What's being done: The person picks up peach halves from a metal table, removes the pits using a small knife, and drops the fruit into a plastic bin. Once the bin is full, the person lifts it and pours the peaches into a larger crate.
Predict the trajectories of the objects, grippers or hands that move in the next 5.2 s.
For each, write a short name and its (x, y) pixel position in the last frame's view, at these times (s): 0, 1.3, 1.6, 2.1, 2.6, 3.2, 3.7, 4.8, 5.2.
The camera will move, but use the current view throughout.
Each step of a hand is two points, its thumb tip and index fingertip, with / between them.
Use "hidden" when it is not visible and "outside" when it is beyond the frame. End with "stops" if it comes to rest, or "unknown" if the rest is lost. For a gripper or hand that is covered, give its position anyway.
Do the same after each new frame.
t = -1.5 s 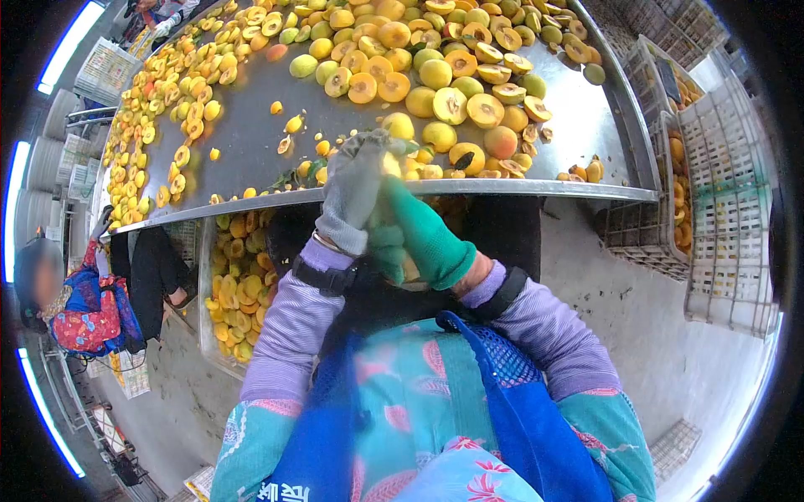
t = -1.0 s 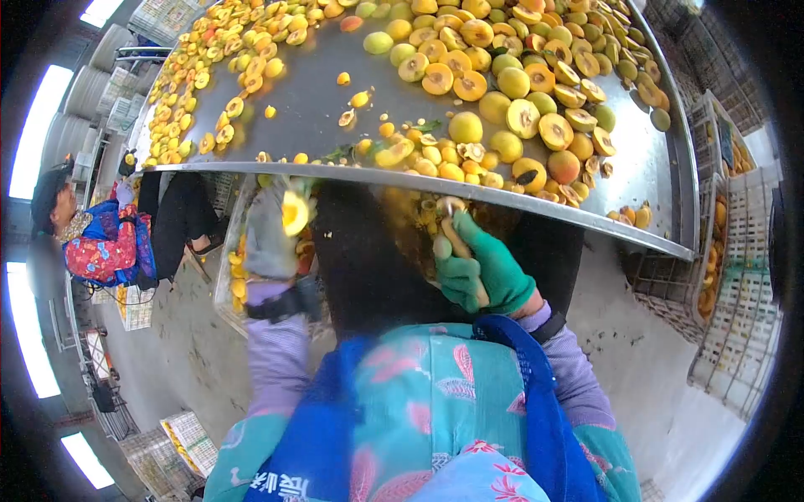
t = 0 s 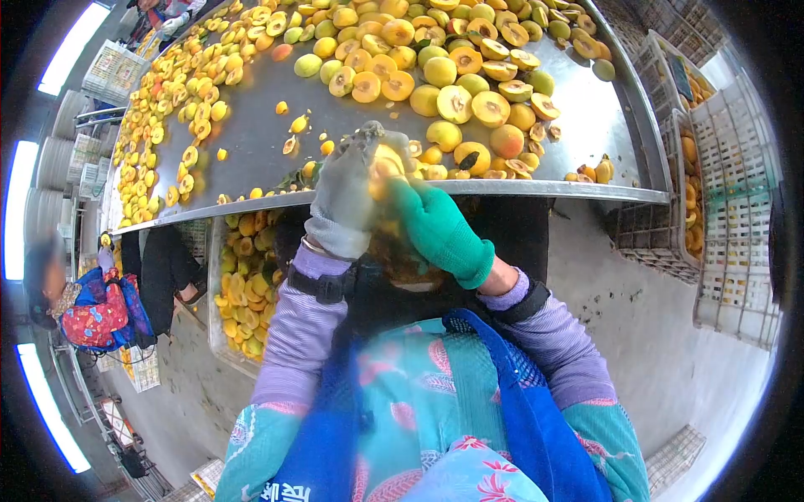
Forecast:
small wooden-handled pitting knife: hidden hidden hidden hidden (346, 232) (547, 74) (435, 58) (377, 130) (380, 162)
yellow peach half: (387, 163) (375, 176) (375, 175) (380, 181) (310, 198) hidden hidden hidden hidden
yellow-green peach half: hidden hidden hidden hidden hidden hidden hidden (315, 91) (332, 159)
pale peach half with pit: (454, 104) (454, 104) (454, 104) (454, 104) (454, 104) (454, 104) (434, 135) stops
orange-yellow peach half: (489, 109) (489, 109) (489, 109) (489, 109) (489, 109) (489, 109) (486, 126) (483, 119) (483, 119)
left hand: (376, 141)/(390, 146) (379, 164)/(390, 159) (381, 165)/(387, 156) (382, 176)/(389, 162) (283, 175)/(304, 169) (315, 44)/(294, 41) (343, 110)/(331, 77) (324, 114)/(316, 99) (346, 164)/(343, 123)
right hand: (394, 205)/(389, 198) (376, 190)/(358, 228) (369, 206)/(366, 203) (364, 200)/(358, 217) (359, 201)/(357, 242) (543, 48)/(545, 55) (432, 59)/(443, 59) (379, 133)/(378, 158) (356, 130)/(349, 148)

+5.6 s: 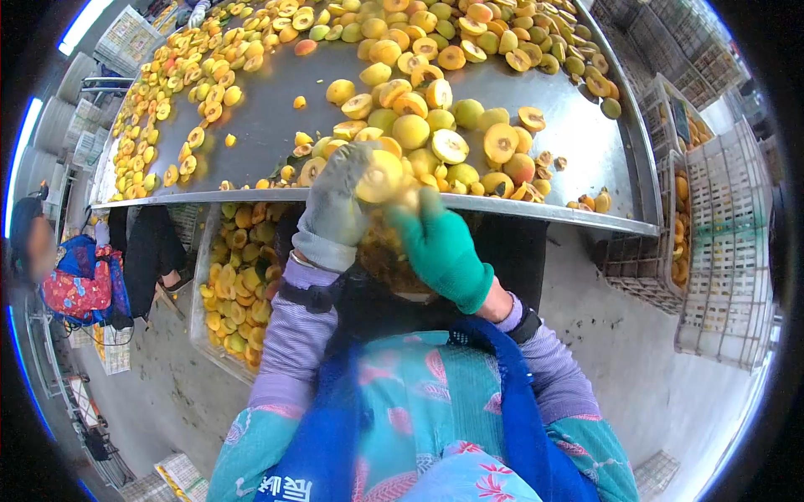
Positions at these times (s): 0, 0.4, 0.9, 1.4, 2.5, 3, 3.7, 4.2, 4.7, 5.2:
small wooden-handled pitting knife: (410, 201) (405, 202) hidden hidden hidden hidden hidden hidden (433, 197) hidden
yellow-green peach half: (378, 176) (393, 192) (399, 185) (411, 170) (410, 177) (410, 182) (427, 176) (405, 170) (404, 176) (427, 179)
left hand: (390, 175)/(383, 153) (390, 181)/(397, 164) (384, 161)/(397, 163) (401, 150)/(406, 152) (394, 149)/(402, 155) (404, 149)/(414, 158) (427, 147)/(433, 160) (405, 150)/(413, 143) (413, 185)/(414, 154) (409, 157)/(423, 154)
right hand: (394, 213)/(412, 205) (404, 214)/(396, 217) (402, 209)/(390, 225) (411, 195)/(389, 207) (410, 214)/(407, 198) (407, 207)/(402, 205) (431, 188)/(410, 232) (455, 174)/(459, 168) (430, 220)/(426, 206) (421, 219)/(421, 195)

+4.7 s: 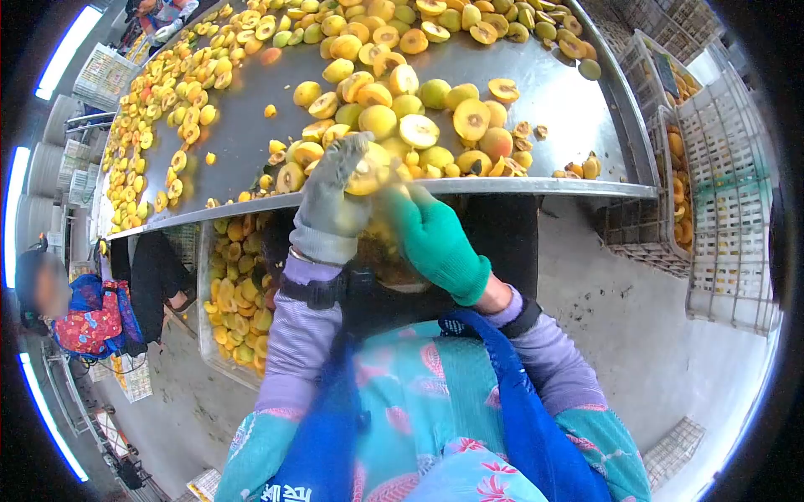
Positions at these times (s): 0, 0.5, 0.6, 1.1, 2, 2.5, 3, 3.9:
small wooden-handled pitting knife: (400, 186) hidden hidden hidden (377, 245) (394, 231) (387, 224) (373, 212)
yellow-green peach half: (367, 169) (386, 169) (386, 168) (387, 163) hidden hidden hidden hidden
yellow peach half: (290, 178) (290, 178) (290, 178) (290, 178) (290, 178) (279, 168) (348, 188) (351, 170)
left hand: (377, 177)/(374, 146) (362, 150)/(381, 144) (367, 149)/(386, 144) (373, 134)/(392, 143) (242, 234)/(236, 238) (285, 173)/(271, 153) (345, 178)/(349, 164) (348, 155)/(356, 135)
right hand: (398, 210)/(394, 196) (390, 211)/(387, 185) (387, 216)/(383, 188) (386, 181)/(372, 230) (377, 220)/(366, 257) (385, 192)/(377, 228) (358, 210)/(354, 211) (375, 180)/(361, 215)

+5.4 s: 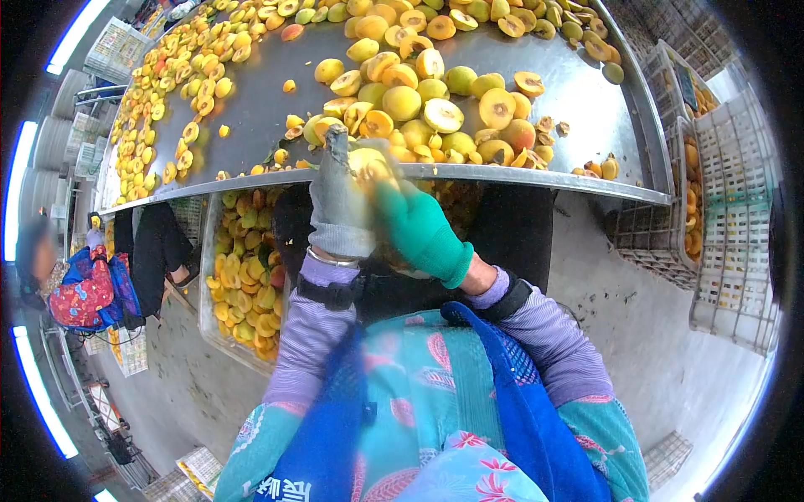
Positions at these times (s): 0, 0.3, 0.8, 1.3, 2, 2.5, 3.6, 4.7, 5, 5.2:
yellow peach half: (368, 167) (387, 160) (402, 154) (417, 148) (408, 146) (414, 154) hidden hidden hidden hidden
yellow peach half: hidden hidden hidden hidden hidden hidden (322, 137) (363, 154) (358, 158) (367, 162)
left hand: (334, 133)/(378, 144) (374, 123)/(391, 142) (400, 150)/(410, 144) (413, 131)/(421, 128) (408, 137)/(417, 131) (428, 144)/(425, 135) (328, 147)/(327, 129) (351, 144)/(356, 131) (355, 147)/(357, 134) (364, 140)/(367, 134)
right hand: (379, 205)/(379, 190) (376, 196)/(375, 193) (410, 163)/(395, 214) (420, 151)/(396, 204) (409, 154)/(394, 188) (399, 152)/(383, 186) (375, 160)/(380, 176) (366, 198)/(375, 185) (373, 187)/(375, 190) (374, 180)/(372, 196)

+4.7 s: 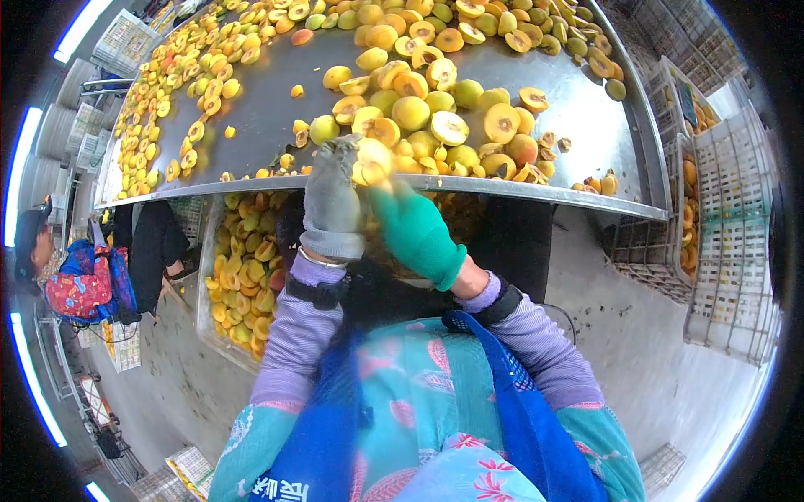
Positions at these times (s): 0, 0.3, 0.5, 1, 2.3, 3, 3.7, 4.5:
small wooden-handled pitting knife: hidden hidden hidden hidden hidden hidden (393, 202) (410, 216)
yellow peach half: (371, 163) (366, 168) (376, 172) (408, 168) (408, 146) (398, 152) (399, 170) hidden
left hand: (360, 153)/(365, 141) (364, 157)/(366, 144) (373, 151)/(376, 144) (411, 144)/(415, 146) (393, 112)/(408, 121) (391, 131)/(405, 132) (406, 152)/(415, 155) (325, 135)/(328, 112)
right hand: (372, 206)/(381, 194) (381, 196)/(381, 200) (382, 190)/(379, 206) (381, 220)/(378, 191) (395, 196)/(390, 165) (388, 192)/(386, 179) (405, 173)/(397, 211) (414, 182)/(393, 220)

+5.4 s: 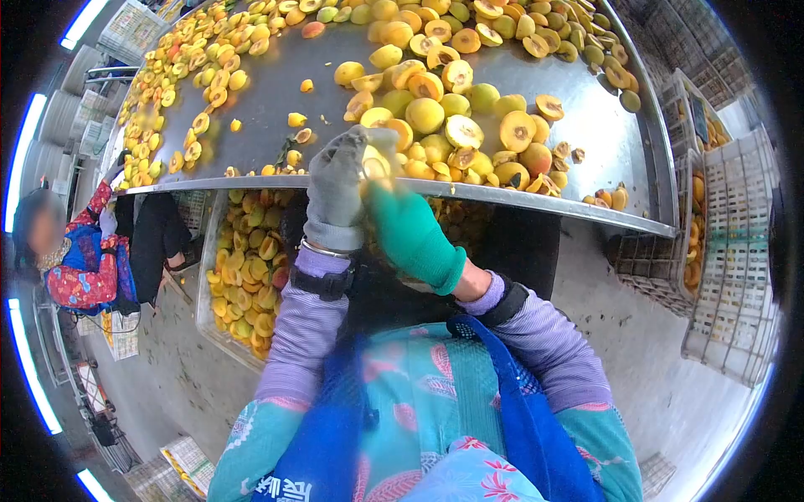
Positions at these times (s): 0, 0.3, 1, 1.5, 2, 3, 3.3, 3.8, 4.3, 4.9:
small wooden-handled pitting knife: hidden hidden (413, 218) (384, 169) (394, 185) (414, 217) (407, 214) (392, 209) (376, 204) (408, 181)
orange-yellow peach half: (397, 134) (397, 134) (397, 134) (357, 150) (376, 159) hidden hidden hidden hidden hidden
orange-yellow peach half: (359, 105) (359, 105) (359, 105) (359, 105) (359, 105) (363, 102) (352, 148) (397, 154) (363, 163) hidden
left hand: (369, 136)/(382, 138) (381, 126)/(396, 136) (271, 191)/(260, 191) (355, 126)/(367, 123) (357, 133)/(381, 138) (363, 103)/(354, 95) (345, 132)/(354, 123) (382, 125)/(392, 130) (334, 150)/(351, 144) (379, 119)/(380, 99)
right hand: (370, 199)/(376, 189) (380, 181)/(373, 205) (421, 190)/(404, 228) (380, 186)/(376, 178) (367, 194)/(371, 189) (413, 182)/(394, 216) (372, 179)/(369, 164) (381, 201)/(383, 182) (388, 179)/(381, 221) (405, 184)/(399, 184)

